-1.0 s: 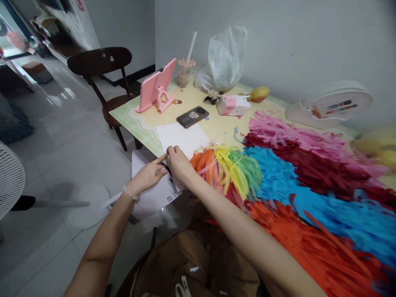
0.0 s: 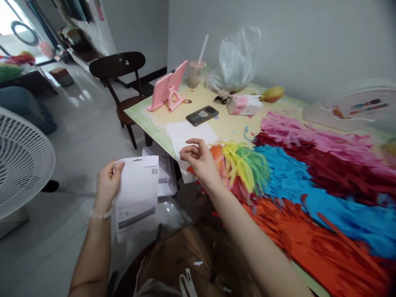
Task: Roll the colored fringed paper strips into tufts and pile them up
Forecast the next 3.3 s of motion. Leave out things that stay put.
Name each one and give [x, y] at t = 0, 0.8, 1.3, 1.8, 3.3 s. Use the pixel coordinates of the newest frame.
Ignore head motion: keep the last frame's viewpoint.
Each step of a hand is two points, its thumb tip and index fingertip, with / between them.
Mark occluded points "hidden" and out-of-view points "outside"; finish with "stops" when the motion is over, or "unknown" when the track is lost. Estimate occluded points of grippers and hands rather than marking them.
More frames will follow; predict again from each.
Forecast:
white printed tassel garland packet: [136, 195] [179, 220] [173, 146] [167, 141] [191, 141]
multicolored bundle of paper tufts: [238, 168] [238, 168] [238, 168] [213, 169] [209, 194]
left hand: [128, 163]/[130, 167] [149, 184]/[152, 181] [154, 156]/[160, 145] [167, 138]/[155, 129] [191, 162]/[193, 157]
right hand: [180, 156]/[186, 145] [194, 193]/[205, 174] [182, 185]/[174, 161] [211, 163]/[221, 147] [217, 193]/[201, 176]

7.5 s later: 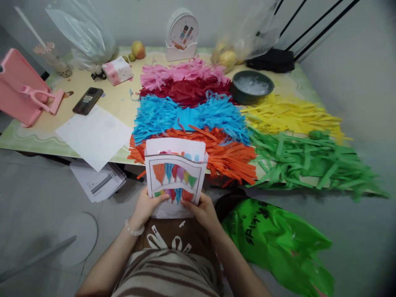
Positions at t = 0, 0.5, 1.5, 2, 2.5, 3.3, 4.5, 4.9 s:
white printed tassel garland packet: [175, 177] [182, 204] [178, 192] [175, 190] [178, 197] [178, 202] [178, 207] [178, 207]
left hand: [168, 197]/[164, 187] [170, 220]/[170, 207] [172, 201]/[167, 187] [170, 194]/[163, 181] [159, 182]/[153, 166] [158, 174]/[155, 165] [166, 177]/[168, 174] [165, 176]/[170, 177]
right hand: [183, 202]/[182, 195] [178, 203]/[189, 219] [182, 200]/[186, 187] [187, 201]/[189, 189] [204, 186]/[206, 174] [207, 180]/[207, 173] [198, 181]/[193, 178] [199, 179]/[193, 181]

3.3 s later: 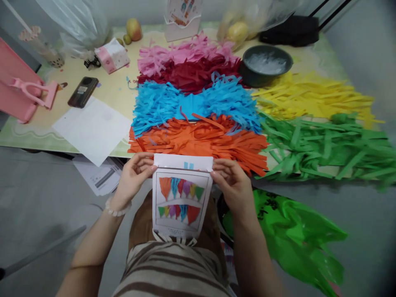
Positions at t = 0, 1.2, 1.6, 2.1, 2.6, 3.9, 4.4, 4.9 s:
white printed tassel garland packet: [181, 196] [180, 202] [180, 202] [180, 203] [179, 204] stops
left hand: [158, 168]/[155, 158] [166, 170]/[169, 167] [166, 170]/[171, 170] [164, 171]/[171, 169] [163, 173]/[170, 170] [170, 173]/[174, 172] [164, 182]/[173, 175] [162, 185]/[176, 178]
right hand: [211, 172]/[211, 165] [202, 174]/[197, 170] [202, 171]/[196, 173] [201, 173]/[194, 173] [199, 173]/[190, 172] [194, 174]/[187, 172] [201, 188]/[187, 177] [200, 187]/[188, 178]

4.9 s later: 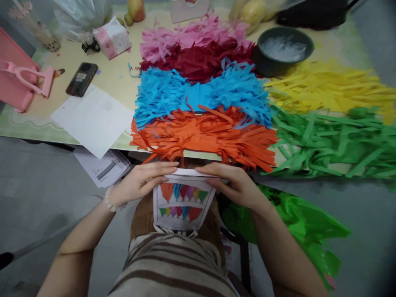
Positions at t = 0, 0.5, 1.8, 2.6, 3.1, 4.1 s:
white printed tassel garland packet: [183, 200] [135, 208] [99, 188] [93, 192] [154, 198] [189, 210]
left hand: [165, 179]/[180, 171] [126, 189]/[131, 181] [107, 167]/[113, 168] [101, 170]/[107, 169] [151, 170]/[154, 164] [187, 182]/[189, 174]
right hand: [205, 181]/[193, 171] [160, 180]/[145, 177] [106, 151]/[96, 150] [103, 140]/[108, 127] [162, 173]/[166, 163] [202, 180]/[189, 178]

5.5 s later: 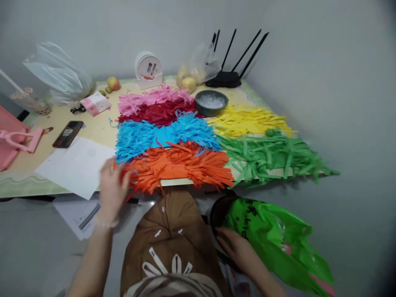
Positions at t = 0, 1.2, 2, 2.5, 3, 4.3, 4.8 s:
orange fringed paper strip: [173, 165] [172, 164] [137, 156] [20, 123] [142, 174] [159, 174] [160, 171]
left hand: [132, 173]/[129, 165] [167, 168]/[169, 172] [96, 152]/[92, 152] outside/[20, 127] [131, 170]/[135, 163] [150, 179]/[146, 185] [156, 187]/[150, 178]
right hand: [214, 227]/[208, 225] [172, 189]/[168, 188] [169, 182]/[169, 183] [167, 187]/[166, 187] [158, 167]/[144, 159] [193, 159]/[173, 178] [191, 159]/[175, 178]

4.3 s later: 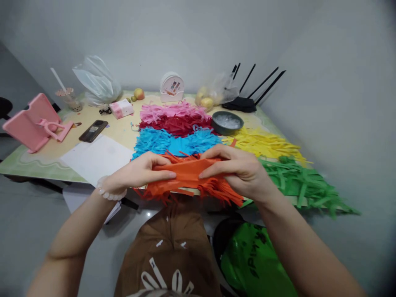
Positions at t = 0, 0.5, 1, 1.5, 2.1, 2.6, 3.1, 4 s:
orange fringed paper strip: [187, 173] [188, 171] [189, 171] [186, 171] [189, 164] [194, 167] [191, 166] [194, 169]
left hand: [178, 177]/[170, 183] [183, 184]/[175, 177] [180, 178]/[170, 178] [179, 174]/[168, 173] [167, 169]/[181, 159] [169, 173]/[180, 175] [179, 169]/[168, 175] [176, 170]/[179, 174]
right hand: [219, 166]/[199, 179] [217, 165]/[202, 179] [222, 165]/[205, 180] [194, 169]/[200, 173] [218, 166]/[201, 163] [221, 171]/[213, 177] [206, 170]/[209, 172] [214, 169]/[209, 174]

